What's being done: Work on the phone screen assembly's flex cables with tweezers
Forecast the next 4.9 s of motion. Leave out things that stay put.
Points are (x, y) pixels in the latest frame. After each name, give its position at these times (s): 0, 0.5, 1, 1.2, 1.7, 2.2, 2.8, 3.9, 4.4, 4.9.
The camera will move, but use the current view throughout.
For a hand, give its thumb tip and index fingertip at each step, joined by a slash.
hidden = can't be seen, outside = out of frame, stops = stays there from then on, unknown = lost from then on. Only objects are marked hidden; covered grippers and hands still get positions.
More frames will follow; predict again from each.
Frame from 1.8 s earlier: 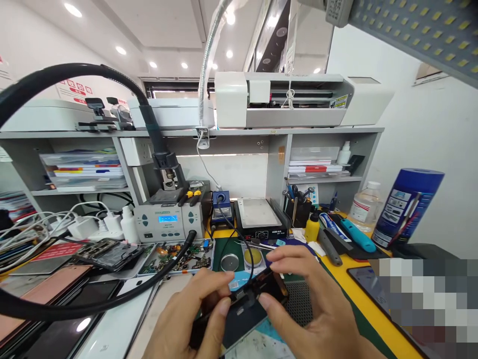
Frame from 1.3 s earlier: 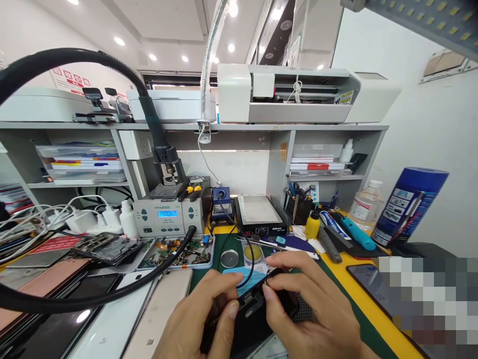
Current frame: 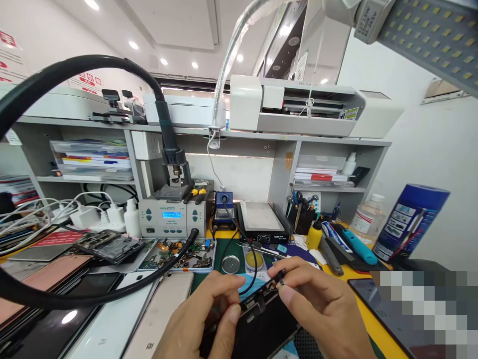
black phone screen assembly with yellow sticker: (255, 324) (259, 326) (258, 329) (257, 328) (257, 325) (251, 323) (213, 346) (227, 270) (224, 266) (228, 273)
right hand: (280, 286)/(280, 297) (275, 276)/(277, 287) (271, 275)/(274, 286) (272, 274)/(275, 285) (274, 278)/(278, 285) (268, 276)/(274, 255) (253, 317)/(250, 288) (258, 303)/(257, 292) (256, 301)/(266, 311) (253, 310)/(270, 319)

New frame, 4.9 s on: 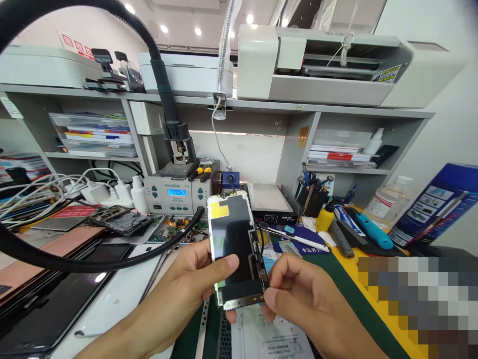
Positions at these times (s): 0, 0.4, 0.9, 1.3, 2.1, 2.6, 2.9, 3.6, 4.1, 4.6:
black phone screen assembly with yellow sticker: (235, 249) (234, 248) (233, 247) (234, 244) (234, 240) (189, 197) (177, 193) (194, 211) (236, 249) (220, 239)
perforated metal tweezers: (202, 327) (202, 327) (202, 327) (202, 327) (202, 327) (202, 327) (202, 327) (323, 236) (317, 240) (304, 263)
left hand: (243, 257)/(254, 251) (242, 251)/(252, 250) (241, 252)/(250, 251) (239, 251)/(250, 246) (248, 257)/(257, 262) (203, 214)/(206, 210) (188, 202)/(192, 200) (201, 220)/(206, 214) (248, 258)/(249, 246) (229, 245)/(226, 230)
right hand: (261, 287)/(278, 297) (271, 278)/(270, 287) (258, 290)/(268, 302) (261, 292)/(273, 302) (254, 270)/(258, 287) (270, 245)/(267, 256) (220, 293)/(210, 297) (274, 237)/(274, 236) (297, 246)/(285, 250) (300, 273)/(298, 283)

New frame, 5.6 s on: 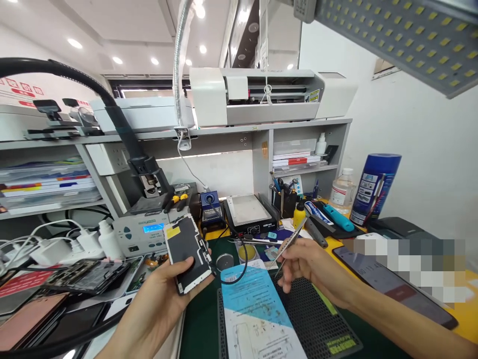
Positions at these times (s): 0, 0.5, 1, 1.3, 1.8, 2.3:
black phone screen assembly with yellow sticker: (188, 253) (177, 244) (171, 240) (170, 242) (156, 242) (162, 242)
perforated metal tweezers: (290, 242) (291, 243) (288, 243) (281, 243) (234, 232) (272, 224)
left hand: (194, 258)/(193, 242) (187, 250)/(184, 236) (184, 245)/(183, 234) (182, 247)/(184, 236) (172, 248)/(172, 237) (172, 248)/(172, 235)
right hand: (282, 253)/(281, 261) (280, 252)/(282, 260) (274, 249)/(276, 257) (266, 250)/(266, 260) (219, 238)/(218, 244) (255, 229)/(254, 233)

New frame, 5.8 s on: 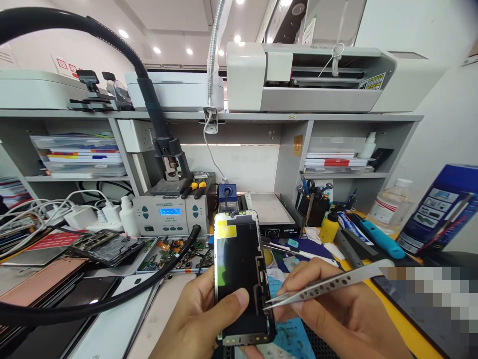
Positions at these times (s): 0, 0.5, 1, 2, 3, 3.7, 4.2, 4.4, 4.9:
perforated metal tweezers: (329, 284) (327, 284) (321, 284) (317, 284) (321, 282) stops
left hand: (255, 281)/(257, 265) (257, 283)/(261, 270) (257, 284)/(260, 268) (262, 290)/(267, 278) (260, 289)/(264, 272) (259, 286)/(262, 267) (261, 289)/(265, 278) stops

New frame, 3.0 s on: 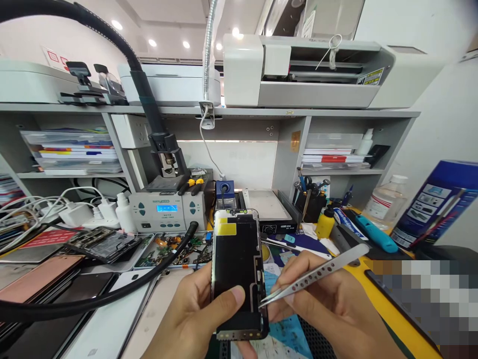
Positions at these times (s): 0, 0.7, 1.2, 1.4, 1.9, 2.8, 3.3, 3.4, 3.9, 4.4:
left hand: (255, 282)/(259, 267) (254, 280)/(258, 262) (256, 283)/(260, 273) (255, 281)/(260, 271) (256, 281)/(261, 272) (256, 283)/(260, 275) stops

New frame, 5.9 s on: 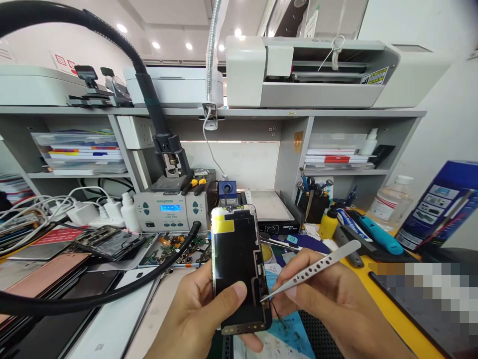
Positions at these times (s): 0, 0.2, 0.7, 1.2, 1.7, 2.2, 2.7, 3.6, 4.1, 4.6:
perforated metal tweezers: (311, 272) (310, 269) (317, 266) (318, 273) (312, 276) (325, 264) (325, 265) (317, 279) stops
left hand: (254, 277)/(260, 265) (255, 279)/(259, 266) (253, 277)/(258, 265) (254, 281)/(257, 266) (252, 278)/(258, 264) (262, 293)/(258, 266) (260, 294)/(258, 268) (273, 306)/(265, 267) stops
right hand: (282, 277)/(282, 281) (283, 277)/(284, 281) (290, 276)/(291, 281) (285, 275)/(283, 282) (284, 285)/(282, 293) (293, 269)/(291, 275) (293, 274)/(292, 279) (285, 288)/(281, 293) (284, 291)/(281, 298) (283, 287)/(281, 299)

